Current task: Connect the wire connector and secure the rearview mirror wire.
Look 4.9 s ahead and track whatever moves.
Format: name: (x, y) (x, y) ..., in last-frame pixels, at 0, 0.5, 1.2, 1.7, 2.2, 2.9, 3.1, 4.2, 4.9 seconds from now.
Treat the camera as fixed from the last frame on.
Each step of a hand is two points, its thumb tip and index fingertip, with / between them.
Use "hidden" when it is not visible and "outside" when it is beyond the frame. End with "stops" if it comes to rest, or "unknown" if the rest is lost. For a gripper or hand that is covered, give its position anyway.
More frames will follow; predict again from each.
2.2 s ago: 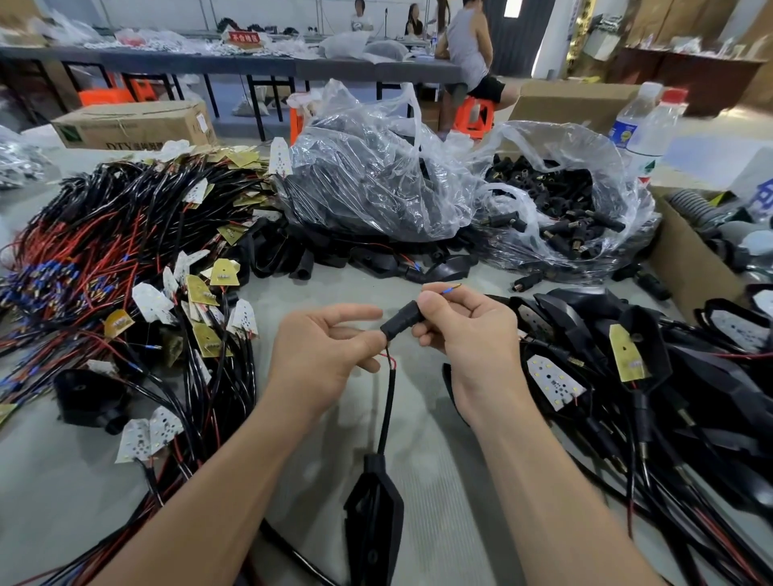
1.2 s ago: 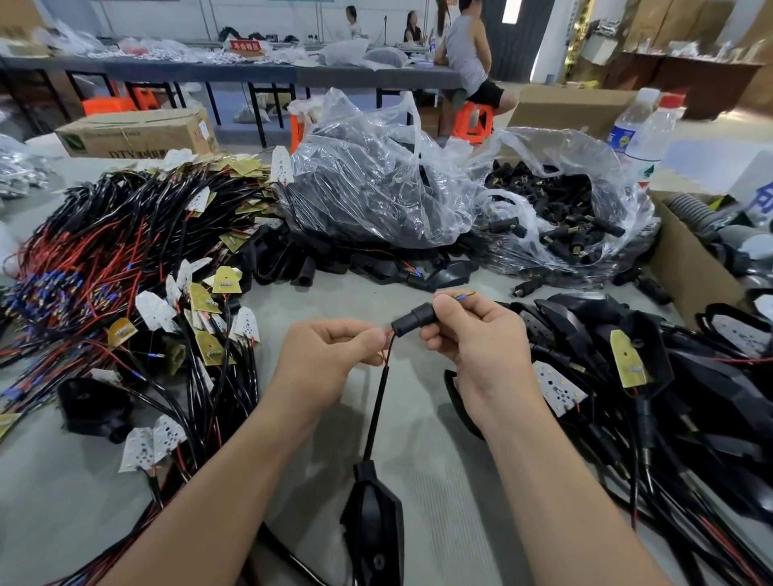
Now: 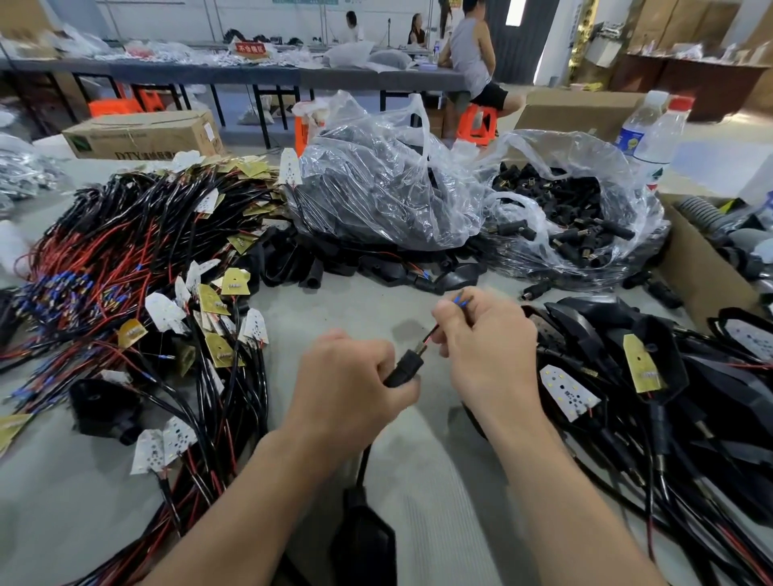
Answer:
black mirror housing with wired LED board: (364, 544) (397, 533) (392, 387) (372, 358) (356, 351) (357, 354) (357, 354) (388, 328) (376, 324)
black cylindrical connector stem: (405, 367) (424, 386) (460, 299) (435, 318) (419, 311) (416, 329) (414, 327) (427, 317) (414, 321)
left hand: (415, 377)/(375, 392) (430, 379)/(439, 424) (409, 384)/(432, 346) (392, 357)/(384, 332) (360, 342)/(373, 334) (366, 351)/(375, 336) (364, 351)/(381, 338) (375, 323)/(385, 310) (364, 332)/(356, 295)
right hand: (442, 297)/(440, 324) (538, 287)/(525, 287) (477, 288)/(464, 282) (441, 332)/(440, 302) (422, 324)/(421, 298) (422, 327)/(425, 322) (423, 331)/(427, 320) (434, 301)/(423, 322) (419, 317)/(416, 321)

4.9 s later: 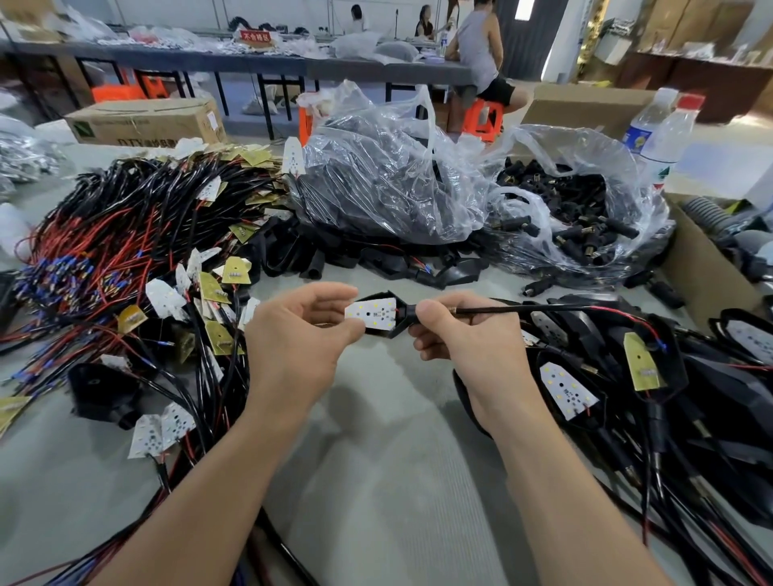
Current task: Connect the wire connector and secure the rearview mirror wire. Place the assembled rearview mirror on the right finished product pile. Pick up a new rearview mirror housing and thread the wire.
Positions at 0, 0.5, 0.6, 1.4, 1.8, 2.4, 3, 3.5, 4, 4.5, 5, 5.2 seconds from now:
black mirror housing with wired LED board: (377, 315) (370, 316) (371, 317) (365, 288) (519, 277) (579, 337) stops
black cylindrical connector stem: (414, 314) (411, 312) (411, 311) (409, 271) (585, 292) (602, 344) (617, 392) stops
black and red cable with LED board: hidden hidden hidden hidden hidden hidden hidden hidden (309, 313) (361, 329) (444, 295) (465, 309)
black cable with white LED board: hidden hidden hidden hidden hidden hidden hidden hidden (319, 292) (371, 267) (258, 317) (258, 317)
left hand: (364, 323)/(357, 286) (359, 318)/(365, 288) (362, 316)/(378, 302) (343, 285)/(361, 285) (491, 297)/(490, 258) (519, 349)/(539, 312) (370, 331)/(389, 319) (260, 333)/(261, 336) (314, 314)/(288, 264) (370, 293)/(367, 267) (320, 401)/(367, 400) (316, 410)/(349, 377)
right hand: (419, 309)/(416, 313) (421, 303)/(412, 313) (420, 299)/(411, 313) (427, 283)/(420, 265) (637, 303)/(620, 300) (615, 335)/(601, 319) (540, 284)/(538, 295) (394, 346)/(393, 345) (327, 375)/(321, 379) (324, 366)/(321, 382) (488, 273)/(473, 284) (508, 281)/(493, 295)

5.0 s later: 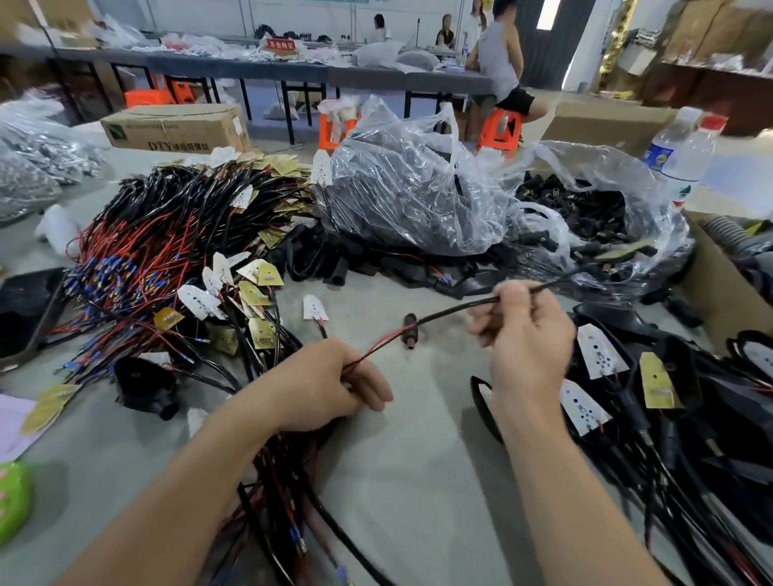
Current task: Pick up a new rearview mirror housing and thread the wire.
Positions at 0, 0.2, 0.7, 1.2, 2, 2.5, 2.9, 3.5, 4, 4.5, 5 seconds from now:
black and red cable with LED board: (465, 307) (485, 321) (520, 299) (444, 304) (540, 291) (547, 301) (530, 314) (525, 313) (536, 327) (525, 360) (532, 356)
black plastic mirror housing: hidden hidden hidden hidden (377, 319) (411, 360) (402, 353) (400, 348) (393, 345) (415, 348) (427, 352)
left hand: (343, 402)/(387, 404) (340, 411)/(371, 381) (422, 387)/(430, 385) (356, 280)/(339, 287) (370, 344)/(360, 299) (384, 376)/(410, 331) (392, 372)/(411, 337) (389, 365)/(408, 326) (389, 369)/(405, 328) (400, 369)/(416, 359) (386, 355)/(403, 345)
right hand: (508, 287)/(494, 298) (527, 295)/(512, 309) (447, 325)/(431, 332) (413, 358)/(411, 374) (469, 311)/(460, 322) (472, 319)/(462, 336) (449, 328)/(444, 333) (446, 328)/(437, 334) (421, 355)/(402, 355) (414, 336)/(429, 297) (419, 335)/(429, 332)

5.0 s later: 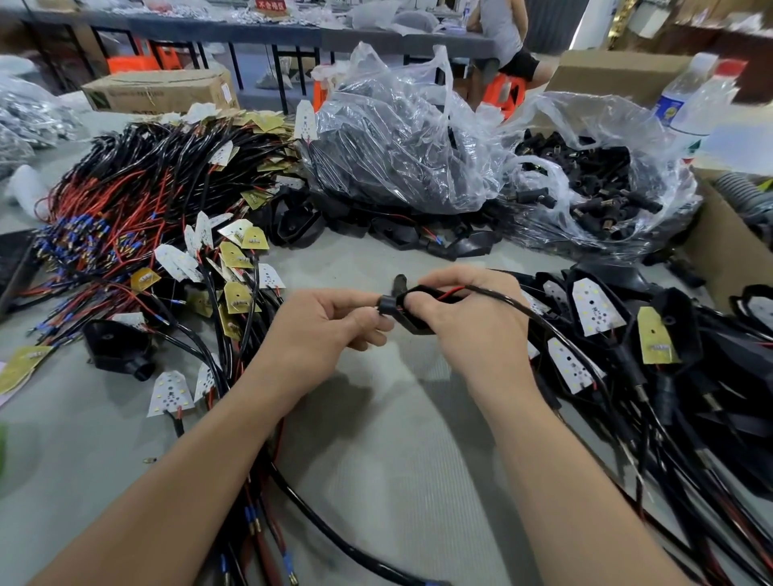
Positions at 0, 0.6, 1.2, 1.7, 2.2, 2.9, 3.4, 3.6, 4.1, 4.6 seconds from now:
black and red cable with LED board: (525, 311) (376, 248) (428, 288) (470, 392) (452, 418) (440, 419) (473, 444) (471, 445) (464, 449) (457, 453)
black plastic mirror housing: (414, 309) (451, 280) (507, 237) (418, 275) (382, 296) (345, 278) (342, 286) (345, 290) stops
left hand: (372, 313)/(389, 302) (238, 265)/(252, 257) (319, 298)/(312, 312) (370, 308)/(388, 277) (348, 279)/(365, 259) (349, 292)/(330, 245) (338, 283)/(351, 267) (345, 293)/(353, 265) (347, 293)/(341, 280) (340, 282)/(337, 273)
right hand: (406, 292)/(417, 288) (450, 277)/(425, 239) (531, 235)/(518, 230) (437, 259)/(383, 281) (403, 284)/(378, 319) (375, 299)/(348, 306) (373, 331)/(371, 316) (384, 308)/(383, 312) (382, 308)/(387, 306) (385, 296)/(370, 296)

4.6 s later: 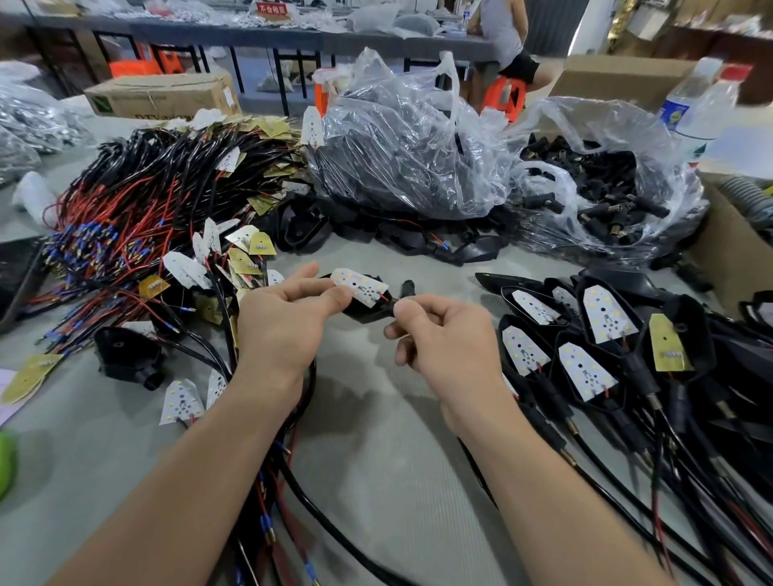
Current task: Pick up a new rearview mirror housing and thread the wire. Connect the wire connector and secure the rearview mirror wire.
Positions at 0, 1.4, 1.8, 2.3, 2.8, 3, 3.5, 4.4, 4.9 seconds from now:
black and red cable with LED board: (471, 462) hidden (467, 432) (469, 437) (418, 294) (424, 246) (436, 274) (358, 344) (344, 424)
black plastic mirror housing: (362, 298) (371, 291) (368, 295) (369, 304) (348, 289) (344, 280) (396, 343) (460, 496) (458, 504)
left hand: (351, 289)/(348, 281) (350, 280)/(345, 275) (343, 275)/(348, 275) (350, 290)/(340, 275) (329, 281)/(348, 275) (327, 273)/(346, 262) (390, 338)/(411, 317) (338, 278)/(360, 282) (351, 298)/(365, 284)
right hand: (397, 303)/(382, 303) (409, 298)/(404, 298) (409, 302)/(401, 301) (409, 303)/(403, 306) (410, 318)/(402, 323) (422, 257)/(417, 271) (459, 258)/(432, 240) (370, 383)/(361, 393) (423, 313)/(407, 282)

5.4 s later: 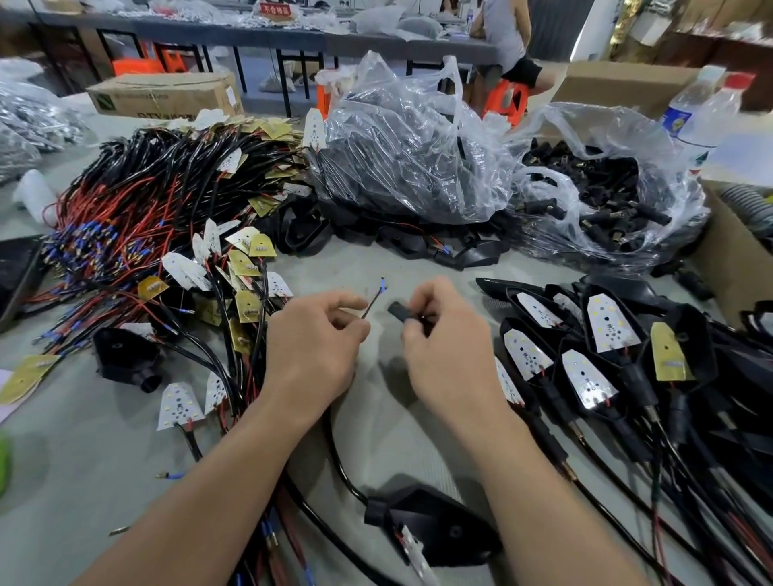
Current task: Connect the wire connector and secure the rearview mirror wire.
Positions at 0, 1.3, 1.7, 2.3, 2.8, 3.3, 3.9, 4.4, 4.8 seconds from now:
black cylindrical connector stem: (406, 314) (441, 290) (428, 299) (420, 301) (410, 311) (407, 338) (443, 309) (430, 308) (430, 310)
black and red cable with LED board: (335, 453) (337, 453) (338, 451) (362, 422) (369, 424) (367, 444) (413, 431) (400, 424) (397, 421)
black plastic mirror housing: (437, 527) (442, 553) (443, 552) (435, 550) (435, 552) (436, 577) (464, 575) (465, 566) (462, 566)
left hand: (364, 322)/(373, 302) (393, 317)/(403, 304) (392, 316)/(401, 309) (388, 322)/(399, 313) (391, 329)/(394, 321) (385, 316)/(396, 314) (374, 294)/(399, 276) (378, 313)/(402, 312) (376, 308)/(382, 293)
right hand: (416, 325)/(408, 315) (453, 281)/(454, 269) (435, 295)/(437, 276) (428, 301)/(432, 279) (425, 302)/(417, 290) (424, 303)/(404, 316) (471, 288)/(448, 295) (462, 290)/(440, 297) (460, 293)/(439, 297)

